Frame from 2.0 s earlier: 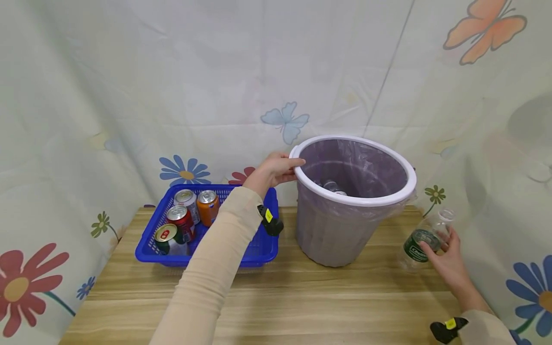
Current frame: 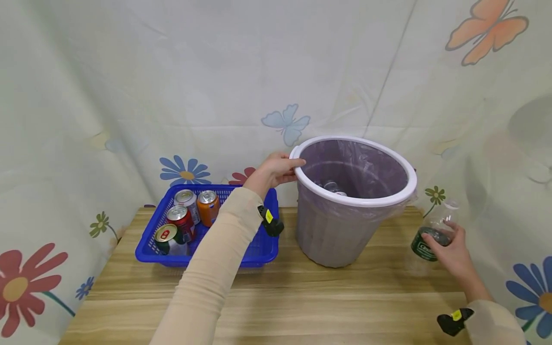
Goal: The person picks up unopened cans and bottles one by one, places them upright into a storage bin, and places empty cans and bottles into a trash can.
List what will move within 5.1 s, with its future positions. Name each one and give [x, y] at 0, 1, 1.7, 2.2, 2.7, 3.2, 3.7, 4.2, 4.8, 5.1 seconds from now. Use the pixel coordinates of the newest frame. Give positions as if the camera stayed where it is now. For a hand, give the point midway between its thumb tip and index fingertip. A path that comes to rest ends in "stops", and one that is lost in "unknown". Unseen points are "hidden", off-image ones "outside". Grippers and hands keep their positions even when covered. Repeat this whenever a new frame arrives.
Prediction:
clear plastic bottle with green label: [431, 239] [438, 229] [445, 217] [452, 209] [458, 197] [461, 184] [464, 173] [465, 160] [466, 148] [466, 140]
right hand: [436, 226] [439, 213] [443, 202] [449, 195] [457, 183] [459, 171] [461, 160] [462, 147] [464, 135] [464, 126]

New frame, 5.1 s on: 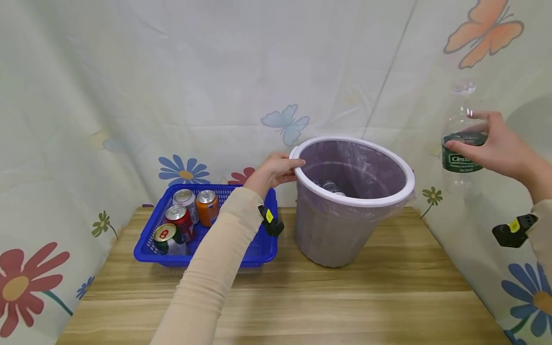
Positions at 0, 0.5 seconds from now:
clear plastic bottle with green label: [463, 142] [454, 133]
right hand: [461, 128] [451, 121]

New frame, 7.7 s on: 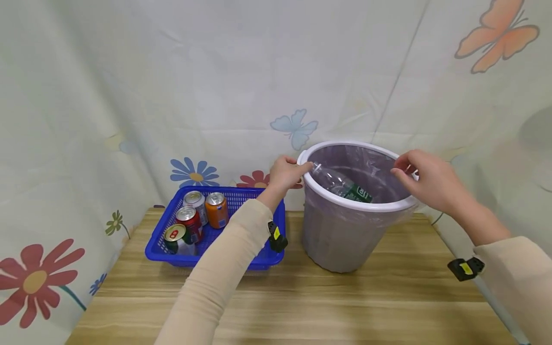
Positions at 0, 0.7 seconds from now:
right hand: [394, 172] [409, 190]

